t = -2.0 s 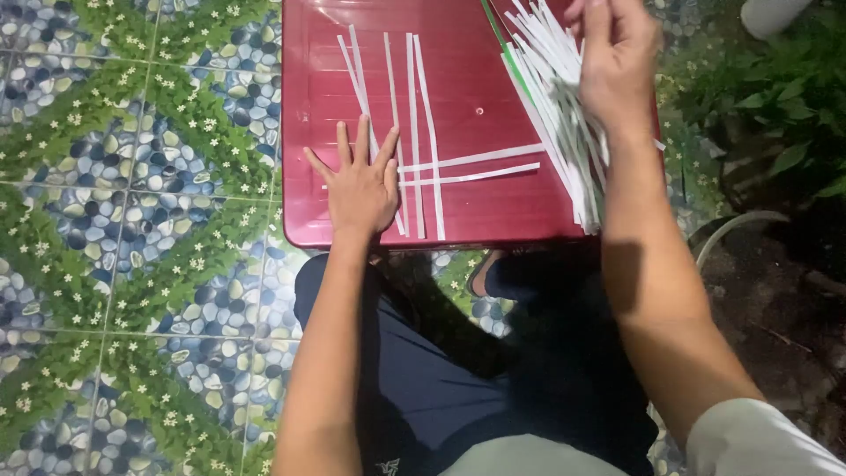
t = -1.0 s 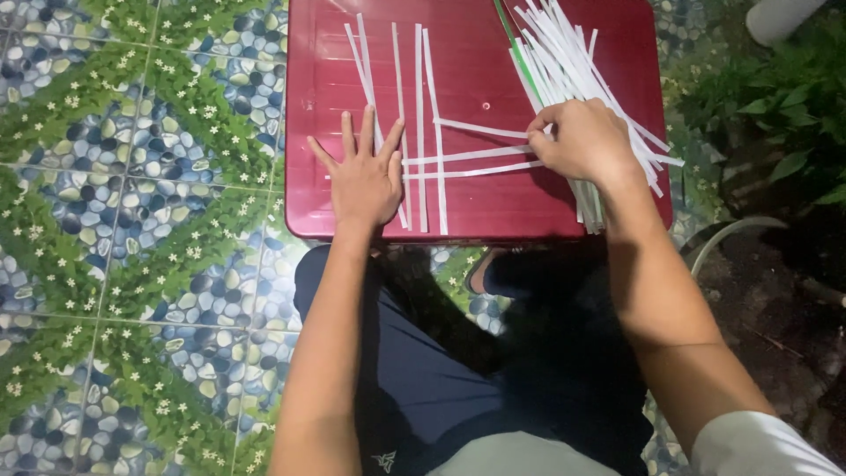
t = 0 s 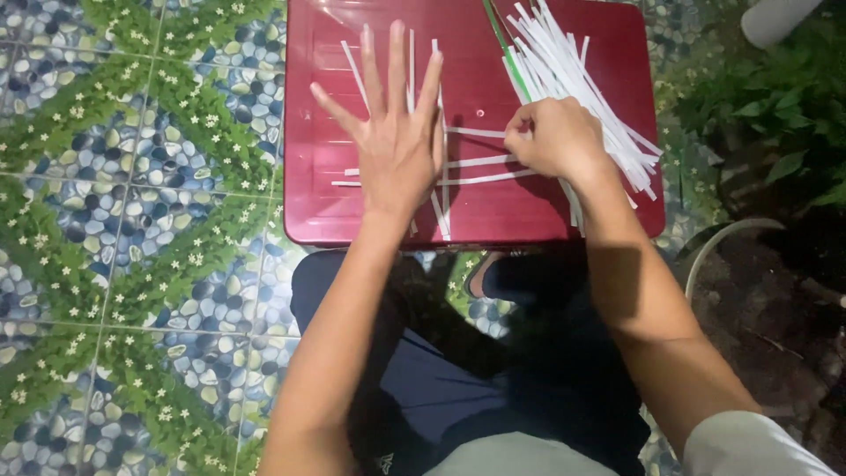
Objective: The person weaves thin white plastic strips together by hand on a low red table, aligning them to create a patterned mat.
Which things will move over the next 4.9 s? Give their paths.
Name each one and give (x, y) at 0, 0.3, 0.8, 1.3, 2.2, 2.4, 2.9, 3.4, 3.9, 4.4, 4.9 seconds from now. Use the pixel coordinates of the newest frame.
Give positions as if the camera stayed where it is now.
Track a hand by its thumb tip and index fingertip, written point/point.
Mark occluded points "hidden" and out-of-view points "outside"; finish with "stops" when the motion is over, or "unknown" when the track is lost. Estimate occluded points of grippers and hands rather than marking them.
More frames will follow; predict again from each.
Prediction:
white plastic strip: (531, 138) (529, 142) (515, 150) (511, 151) (497, 138) (501, 129) (503, 124) (500, 122) (502, 121) (499, 127) (485, 134)
left hand: (438, 107)/(441, 42) (432, 145)/(476, 109) (442, 148)/(413, 117) (444, 153)/(401, 116) (434, 156)/(409, 117) (433, 158)/(399, 118) (436, 159)/(402, 118) (435, 158)/(403, 119) (435, 159)/(401, 119) (434, 161)/(402, 120) (434, 159)/(414, 117)
right hand: (518, 134)/(509, 145) (520, 137)/(512, 150) (510, 149)/(506, 154) (508, 152)/(506, 153) (495, 135)/(487, 138) (501, 124)/(493, 128) (502, 122)/(491, 124) (498, 126)/(487, 129) (487, 122)/(478, 119) (488, 124)/(477, 126) (467, 134)/(454, 132)

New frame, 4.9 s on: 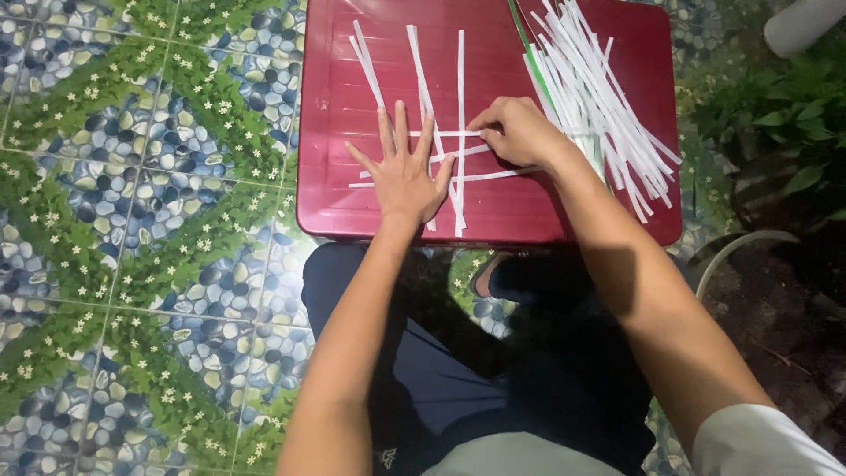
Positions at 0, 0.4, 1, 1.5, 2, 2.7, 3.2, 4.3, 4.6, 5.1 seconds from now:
white plastic strip: (502, 134) (491, 129) (485, 125) (481, 127) (481, 128) (485, 125) (484, 125) (485, 122) (485, 125) (485, 129)
white plastic strip: (389, 130) (389, 130) (389, 130) (389, 130) (367, 122) (378, 120) stops
left hand: (450, 157)/(432, 113) (449, 155)/(434, 110) (391, 143)/(368, 108) (387, 162)/(382, 129) (392, 161)/(378, 128) (396, 160)/(380, 122) (397, 161)/(381, 120) (400, 164)/(381, 125) (398, 160)/(383, 125) (396, 159)/(391, 122)
right hand: (484, 132)/(470, 129) (477, 131)/(466, 121) (416, 159)/(406, 134) (415, 206)/(391, 158) (412, 200)/(397, 149) (415, 128)/(414, 132) (412, 130)/(413, 138) (409, 140)/(407, 137) (408, 144)/(406, 140) (440, 193)/(426, 138)

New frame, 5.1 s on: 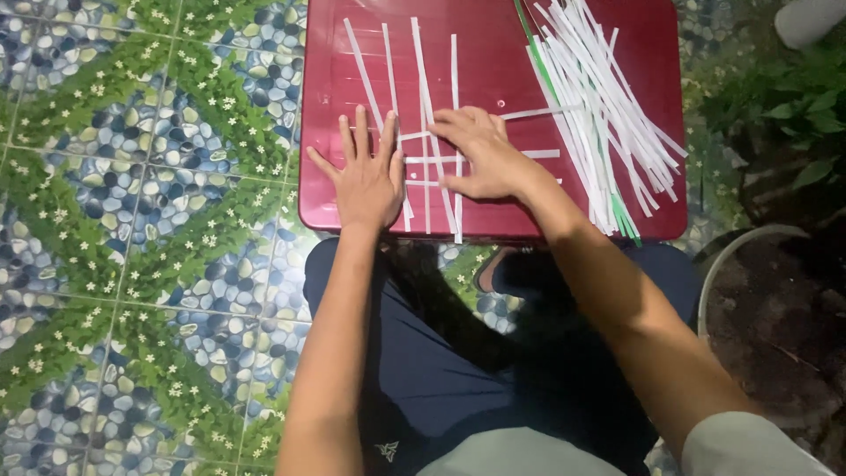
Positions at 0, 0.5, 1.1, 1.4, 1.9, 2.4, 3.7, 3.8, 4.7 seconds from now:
white plastic strip: (488, 122) (491, 121) (495, 143) (489, 151) (488, 140) stops
left hand: (398, 153)/(394, 115) (401, 156)/(397, 121) (401, 156)/(395, 122) (394, 153)/(390, 128) (394, 151)/(385, 145) (395, 153)/(389, 155) (424, 164)/(423, 128) stops
right hand: (443, 186)/(429, 131) (439, 200)/(434, 141) (452, 181)/(441, 138) (448, 171)/(443, 147) (481, 149)/(471, 133) (482, 142)/(472, 140) (435, 219)/(423, 138) (436, 218)/(426, 137) (451, 211)/(445, 139)

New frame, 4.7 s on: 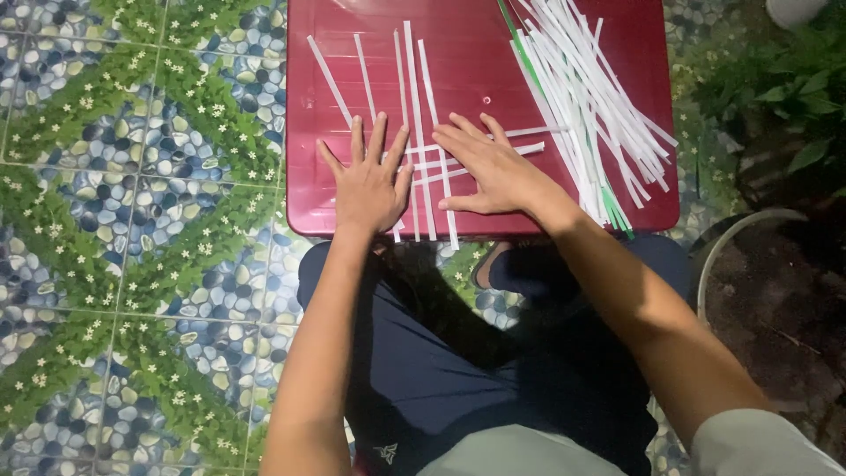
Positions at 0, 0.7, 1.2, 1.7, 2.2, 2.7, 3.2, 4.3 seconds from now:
left hand: (410, 166)/(408, 128) (316, 129)/(292, 90) (359, 147)/(358, 113) (356, 147)/(346, 109) stops
right hand: (440, 212)/(430, 140) (397, 193)/(390, 149) (393, 223)/(376, 154) (387, 219)/(360, 163) (389, 223)/(362, 155) (398, 228)/(371, 155) (393, 227)/(364, 154) (383, 228)/(366, 136)

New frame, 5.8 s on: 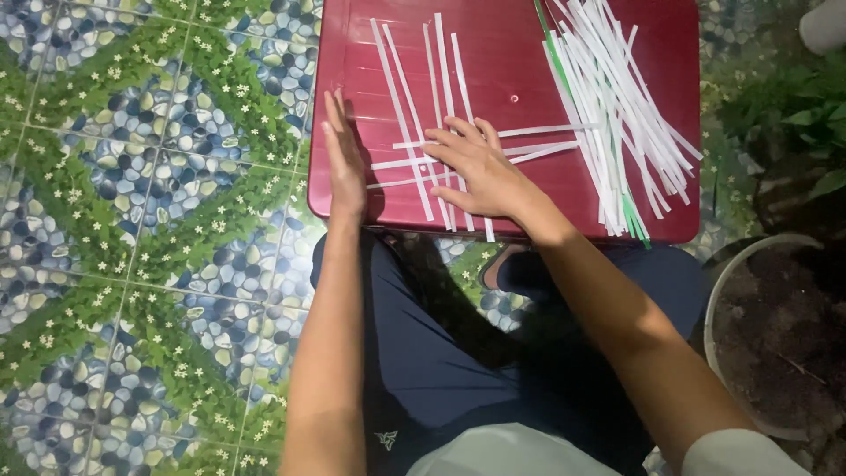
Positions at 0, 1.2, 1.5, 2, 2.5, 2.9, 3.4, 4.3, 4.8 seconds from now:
left hand: (325, 124)/(325, 86) (418, 144)/(410, 106) (418, 144)/(410, 106) (419, 142)/(413, 103) (417, 144)/(416, 106) (419, 142)/(414, 103) stops
right hand: (433, 193)/(424, 152) (525, 128)/(517, 124) (520, 128)/(510, 123) (510, 155)/(512, 140) (505, 148)/(513, 148) (498, 145)/(503, 151) (437, 174)/(420, 120) (467, 189)/(446, 112) (469, 188)/(453, 109)

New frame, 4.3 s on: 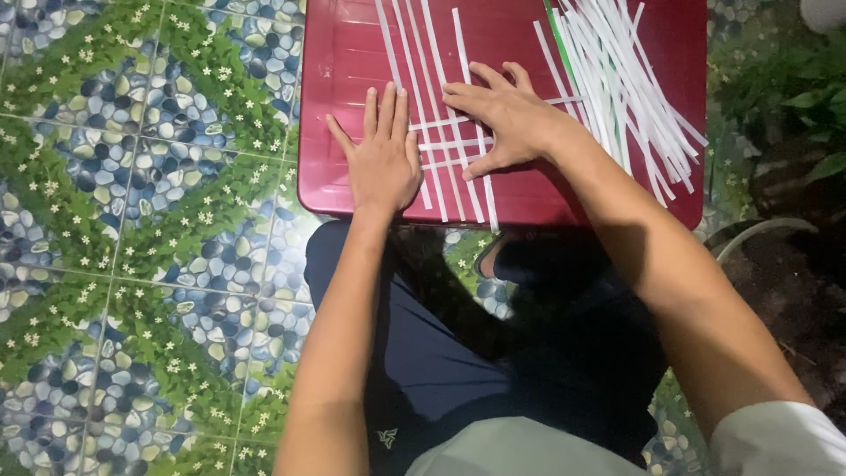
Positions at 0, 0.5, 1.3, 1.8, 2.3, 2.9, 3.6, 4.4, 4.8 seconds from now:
white plastic strip: (477, 157) (477, 157) (477, 157) (483, 153) (483, 148) (483, 144) stops
right hand: (466, 181)/(443, 98) (468, 180)/(451, 95) (485, 191)/(458, 98) (446, 178)/(442, 142) (439, 165)/(435, 145) (435, 159)/(437, 146) (438, 195)/(424, 146) (443, 224)/(421, 147) (441, 213)/(421, 142)

